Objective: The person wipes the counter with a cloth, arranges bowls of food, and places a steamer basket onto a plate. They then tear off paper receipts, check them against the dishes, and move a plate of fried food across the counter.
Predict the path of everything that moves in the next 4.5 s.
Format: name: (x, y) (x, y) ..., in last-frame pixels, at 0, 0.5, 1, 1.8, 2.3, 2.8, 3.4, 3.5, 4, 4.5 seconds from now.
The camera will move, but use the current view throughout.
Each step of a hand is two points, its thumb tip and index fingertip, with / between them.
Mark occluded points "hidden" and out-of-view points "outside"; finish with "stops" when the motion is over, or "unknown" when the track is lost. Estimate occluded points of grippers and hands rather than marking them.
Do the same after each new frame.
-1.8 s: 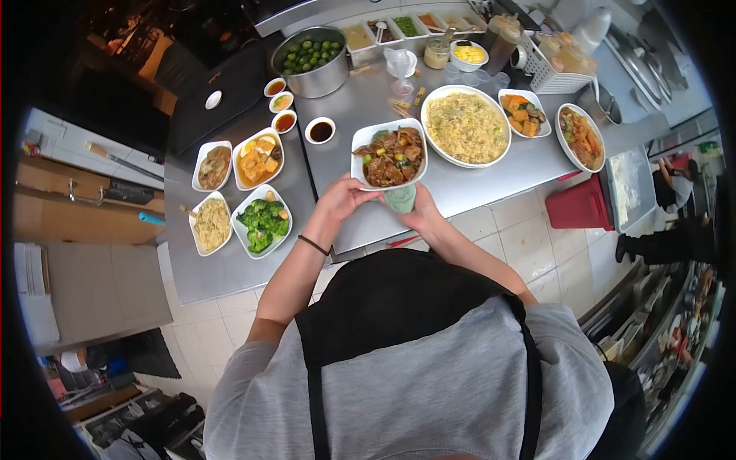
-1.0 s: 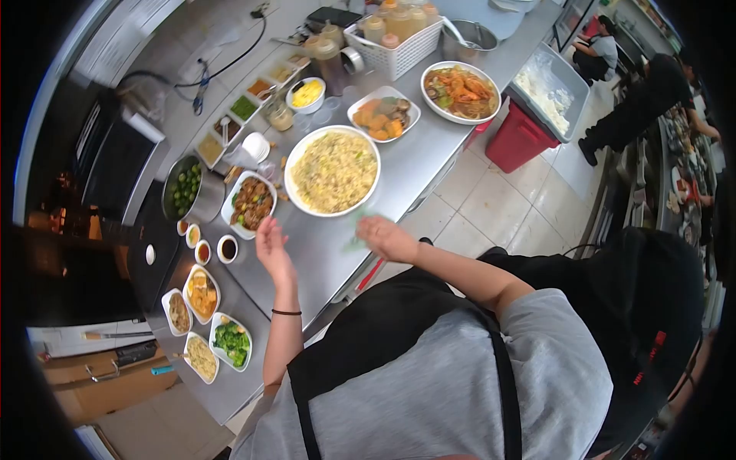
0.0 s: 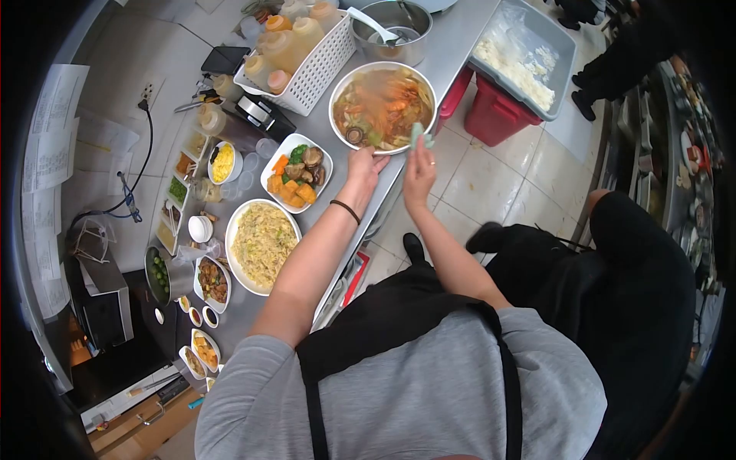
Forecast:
green cloth: (420, 138) (415, 160) (411, 181) (296, 208) (309, 298) hidden hidden hidden (266, 310) (266, 310)
round white bowl of prawn noodles: (383, 107) (380, 107) (382, 107) (374, 184) (254, 359) (257, 387) (255, 368) (253, 369) (249, 368) (246, 363)
left hand: (373, 144)/(377, 137) (357, 137)/(356, 135) (365, 143)/(362, 128) (322, 247)/(314, 210) (257, 407)/(243, 388) (262, 422)/(251, 403) (254, 404)/(249, 386) (254, 404)/(248, 387) (258, 401)/(249, 387) (256, 394)/(249, 384)
right hand: (414, 150)/(420, 133) (351, 204)/(342, 191) (428, 161)/(419, 155) (362, 188)/(343, 198) (256, 317)/(255, 319) (214, 354)/(212, 347) (213, 354)/(210, 352) (213, 345)/(208, 345) (240, 342)/(236, 337) (244, 333)/(241, 337)

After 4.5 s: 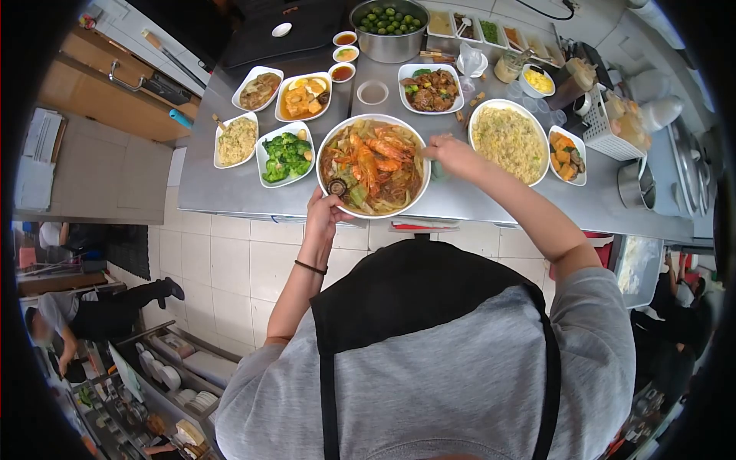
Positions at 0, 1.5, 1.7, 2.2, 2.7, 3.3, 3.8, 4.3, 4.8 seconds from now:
round white bowl of prawn noodles: (373, 166) (391, 153) stops
left hand: (339, 197)/(340, 180) (321, 282)/(324, 282) (322, 291)/(321, 293) (326, 270)/(328, 267) (323, 276)/(324, 274) (330, 301)/(331, 302) (329, 287)/(329, 284) (325, 241)/(327, 244) (364, 184)/(359, 171)
right hand: (439, 155)/(426, 151) (495, 19)/(492, 19) (487, 15)/(482, 11) (395, 129)/(389, 129) (412, 89)/(400, 89) (461, 12)/(457, 12) (461, 8)/(463, 5) (427, 66)/(424, 63) (435, 116)/(427, 110)

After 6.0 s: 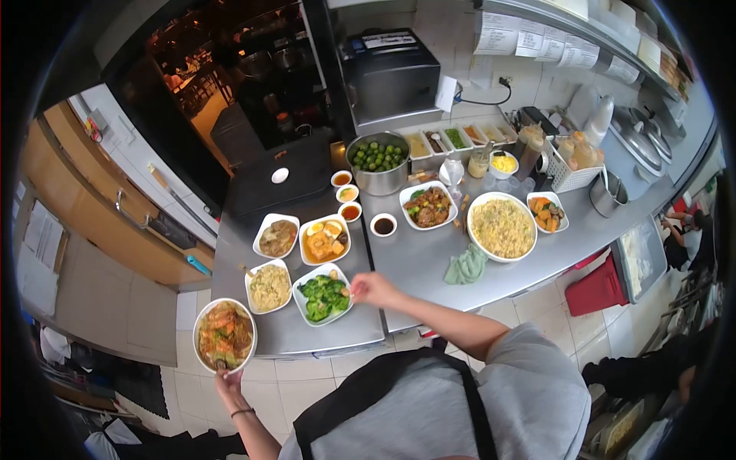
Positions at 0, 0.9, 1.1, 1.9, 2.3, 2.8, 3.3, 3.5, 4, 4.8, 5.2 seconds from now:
round white bowl of prawn noodles: (224, 336) (227, 315) stops
bamboo steamer basket with a dish of braised meat: hidden hidden hidden (407, 269) (407, 269) (407, 269) (407, 269) (407, 269) (407, 269) (406, 268) (395, 240)
left hand: (225, 367)/(223, 357) (213, 345)/(214, 345) (214, 354)/(207, 354) (387, 389)/(371, 387) (348, 406)/(360, 380) (375, 345)/(416, 327) (424, 306)/(435, 293) (405, 351)/(400, 345) (410, 337)/(396, 330) (424, 300)/(383, 272) (416, 281)/(369, 247)
right hand: (352, 297)/(351, 289) (425, 258)/(433, 267) (432, 266)/(436, 270) (518, 59)/(515, 31) (511, 58)/(505, 29) (509, 57)/(506, 32) (504, 71)/(505, 57) (508, 116)/(504, 110) (462, 245)/(460, 245) (438, 243)/(429, 246) (435, 214)/(425, 221)

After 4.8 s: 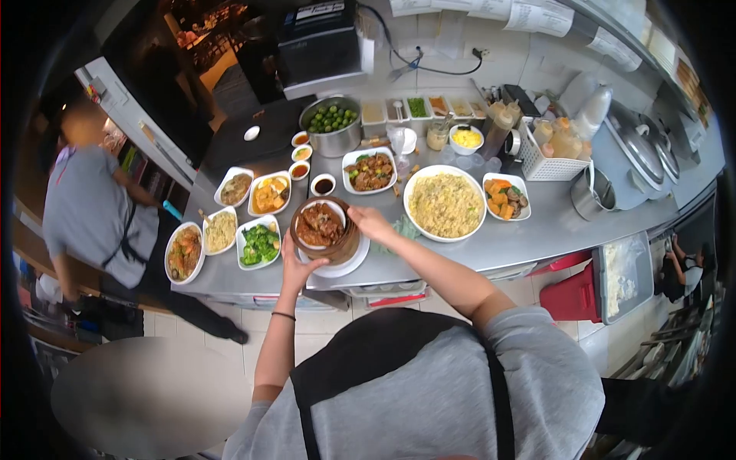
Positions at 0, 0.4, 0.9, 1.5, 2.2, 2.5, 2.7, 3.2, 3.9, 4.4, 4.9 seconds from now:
green cloth: (398, 233) (398, 233) (398, 233) (398, 233) (389, 257) (497, 255) (556, 241) (539, 209) (564, 216) (536, 195) (538, 210)
bamboo steamer basket with a dish of braised meat: (320, 227) (300, 196) (325, 226) stops
left hand: (328, 260)/(292, 225) (308, 236)/(269, 199) (332, 260)/(295, 224) (319, 266)/(290, 246) (308, 259)/(304, 254) stops
right hand: (350, 206)/(347, 208) (334, 174)/(330, 181) (355, 211)/(355, 209) (389, 223)/(388, 220) (394, 271)/(384, 260) (510, 256)/(508, 243) (565, 236)/(571, 229) (527, 217)/(533, 205) (559, 207)/(571, 204) (527, 200)/(530, 186) (530, 215)/(538, 201)

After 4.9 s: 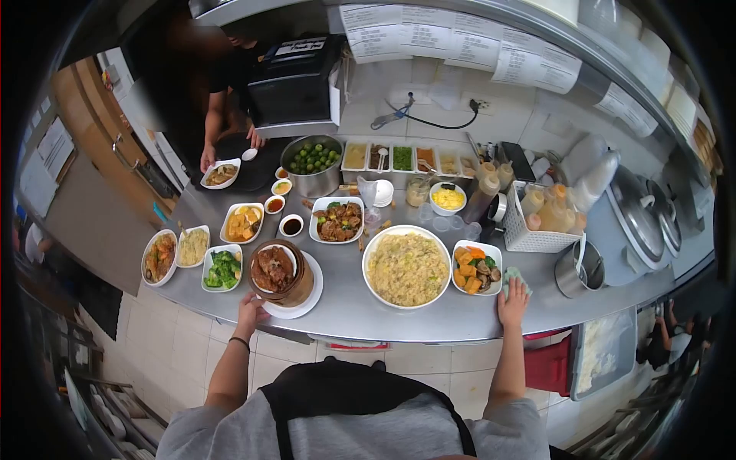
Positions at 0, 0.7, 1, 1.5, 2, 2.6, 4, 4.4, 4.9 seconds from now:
green cloth: (514, 283) (516, 266) (518, 264) (519, 265) (519, 265) (516, 263) (456, 311) (355, 312) (329, 321)
right hand: (501, 290)/(513, 276) (502, 273)/(506, 258) (505, 266)/(510, 253) (506, 263)/(512, 252) (506, 263)/(513, 252) (506, 262)/(512, 252) (436, 323)/(448, 307) (340, 334)/(343, 311) (323, 323)/(320, 316)

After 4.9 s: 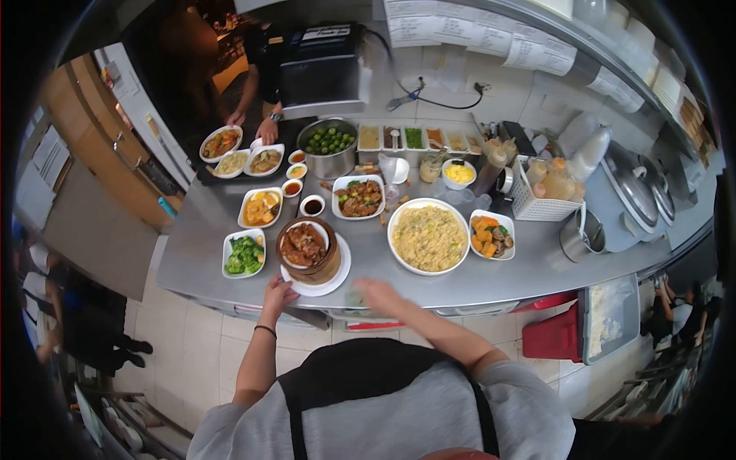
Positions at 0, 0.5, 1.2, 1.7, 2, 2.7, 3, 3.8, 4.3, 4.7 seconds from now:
green cloth: (358, 296) (387, 268) (387, 268) (387, 268) (387, 268) (371, 270) (404, 286) (530, 260) stops
left hand: (290, 279)/(287, 271) (305, 282)/(272, 244) (302, 278)/(271, 236) (308, 276)/(279, 239) (287, 278)/(267, 251) (286, 274)/(283, 269) (287, 275)/(286, 273) (289, 275)/(287, 269) (294, 278)/(288, 270) (257, 314)/(259, 310)
right hand: (357, 294)/(354, 288) (333, 220)/(332, 225) (327, 219)/(326, 226) (327, 220)/(324, 228) (367, 259)/(367, 256) (374, 283)/(366, 275) (425, 296)/(415, 291) (543, 251)/(548, 242) (407, 265)/(403, 260) (318, 173)/(315, 158)

